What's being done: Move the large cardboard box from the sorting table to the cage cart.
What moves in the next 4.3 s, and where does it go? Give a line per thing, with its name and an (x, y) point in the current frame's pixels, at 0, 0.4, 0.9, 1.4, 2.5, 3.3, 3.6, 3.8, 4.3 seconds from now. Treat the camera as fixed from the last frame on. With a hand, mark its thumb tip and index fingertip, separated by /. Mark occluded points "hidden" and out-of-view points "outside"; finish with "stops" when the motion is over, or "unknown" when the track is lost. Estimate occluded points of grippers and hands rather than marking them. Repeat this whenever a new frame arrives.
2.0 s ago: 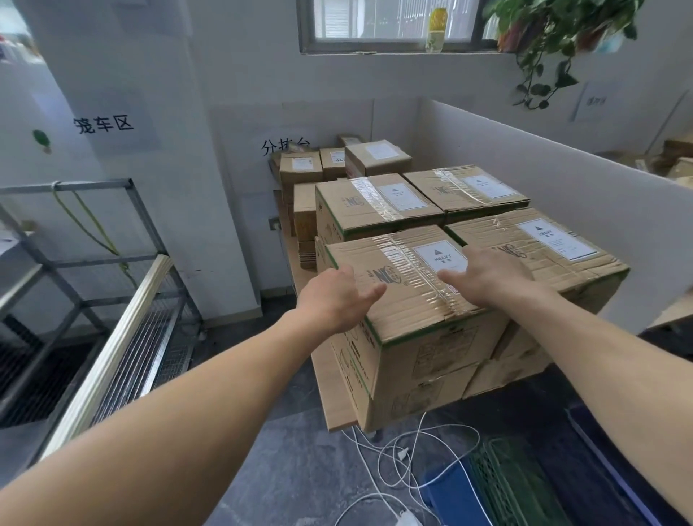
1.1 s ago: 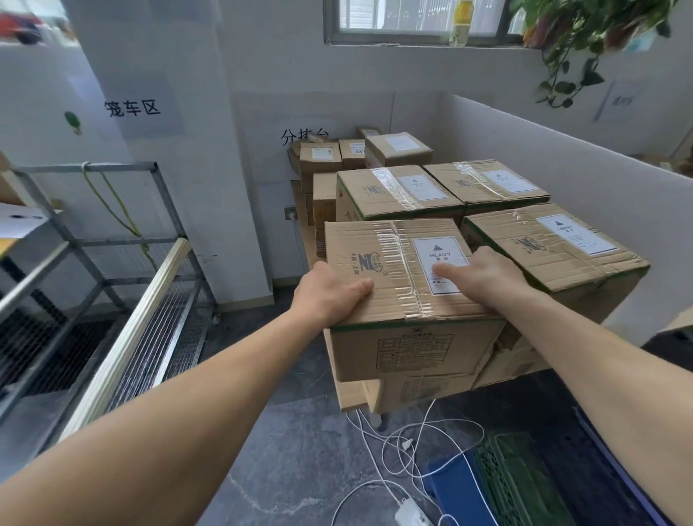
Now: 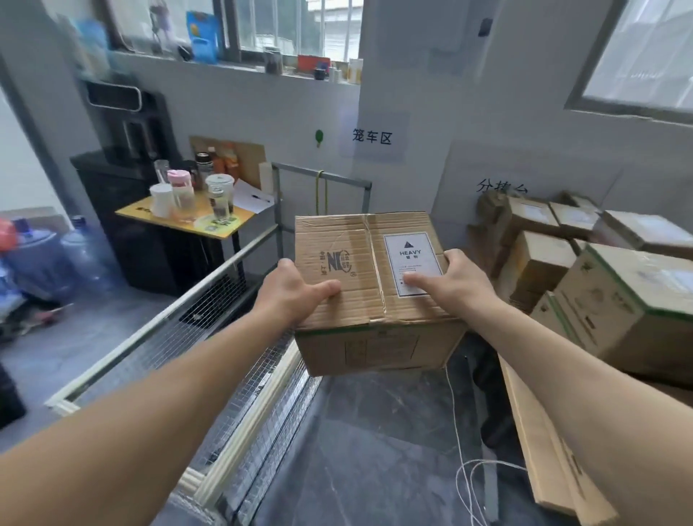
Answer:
large cardboard box with HEAVY label: (374, 287) (284, 252) (223, 254) (184, 298) (188, 395) (180, 412) (179, 406) (178, 393) (178, 393)
left hand: (339, 281)/(304, 273) (258, 258)/(225, 257) (207, 267)/(170, 270) (178, 315)/(146, 322) (189, 420)/(166, 429) (177, 446)/(142, 453) (185, 426)/(152, 435) (189, 401)/(159, 403) (202, 291)/(176, 286)
right hand: (404, 270)/(435, 260) (301, 242)/(321, 242) (239, 245)/(254, 236) (202, 288)/(214, 275) (207, 386)/(210, 372) (204, 400)/(202, 389) (209, 397)/(206, 388) (208, 379)/(209, 367) (215, 283)/(223, 276)

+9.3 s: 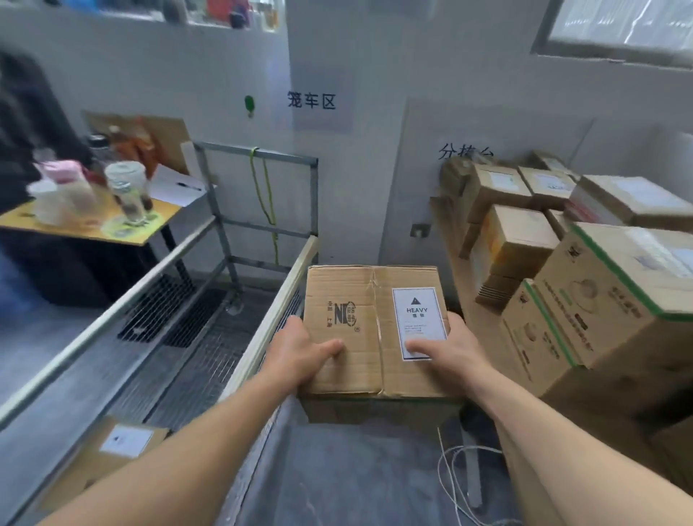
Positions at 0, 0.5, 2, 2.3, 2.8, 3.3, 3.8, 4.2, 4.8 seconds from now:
large cardboard box with HEAVY label: (377, 338) (266, 266) (176, 362) (184, 378) (186, 396) (183, 400) stops
left hand: (343, 342)/(308, 329) (237, 268)/(205, 269) (155, 366)/(133, 378) (167, 387)/(146, 401) (165, 416)/(153, 419) (159, 419)/(148, 424) (163, 400)/(146, 404) (148, 341)/(122, 351) (185, 211)/(162, 213)
right hand: (407, 344)/(431, 321) (288, 254)/(304, 241) (178, 331)/(182, 315) (185, 349)/(187, 335) (190, 368)/(191, 355) (189, 374)/(187, 361) (181, 369)/(181, 357) (163, 327)/(164, 312) (206, 205)/(220, 206)

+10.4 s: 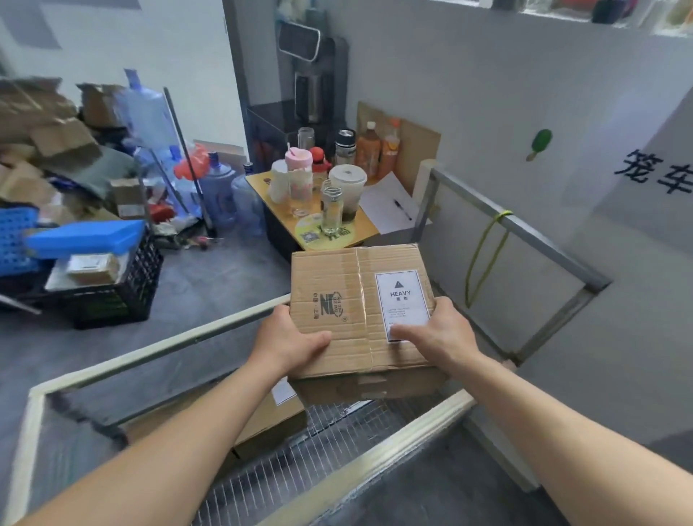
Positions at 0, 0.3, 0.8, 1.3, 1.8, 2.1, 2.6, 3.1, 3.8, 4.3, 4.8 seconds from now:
large cardboard box with HEAVY label: (366, 318) (351, 314) (348, 329) (347, 357) (335, 369) (333, 368) (330, 366) (336, 365) stops
left hand: (339, 337)/(309, 316) (326, 328)/(297, 315) (329, 345)/(304, 334) (333, 373)/(312, 367) (319, 391)/(305, 384) (312, 392)/(305, 385) (312, 386)/(301, 370) (332, 348)/(309, 332) (454, 281)/(428, 246) (691, 356)/(630, 283) outside
right hand: (389, 330)/(425, 310) (372, 318)/(402, 301) (367, 327)/(389, 314) (364, 353)/(378, 340) (351, 369)/(361, 355) (350, 369)/(357, 355) (348, 373)/(357, 356) (350, 339)/(362, 322) (470, 276)/(491, 268) outside outside

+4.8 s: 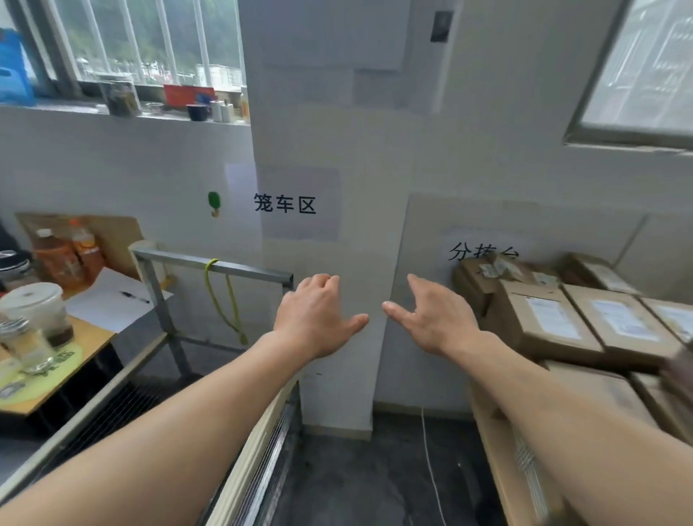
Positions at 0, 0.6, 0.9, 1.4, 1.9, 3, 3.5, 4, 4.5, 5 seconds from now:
large cardboard box with HEAVY label: hidden outside outside outside outside outside outside (384, 454) (262, 381) (211, 379)
left hand: (366, 310)/(335, 280) (438, 373)/(403, 326) (519, 415)/(471, 350) outside outside outside outside (332, 524)/(287, 483) (194, 413)/(154, 409) (181, 387)/(152, 394)
right hand: (385, 300)/(410, 287) (469, 364)/(508, 367) (556, 408)/(594, 395) outside outside outside outside outside/(451, 504) (265, 388)/(295, 379) (230, 356)/(249, 347)

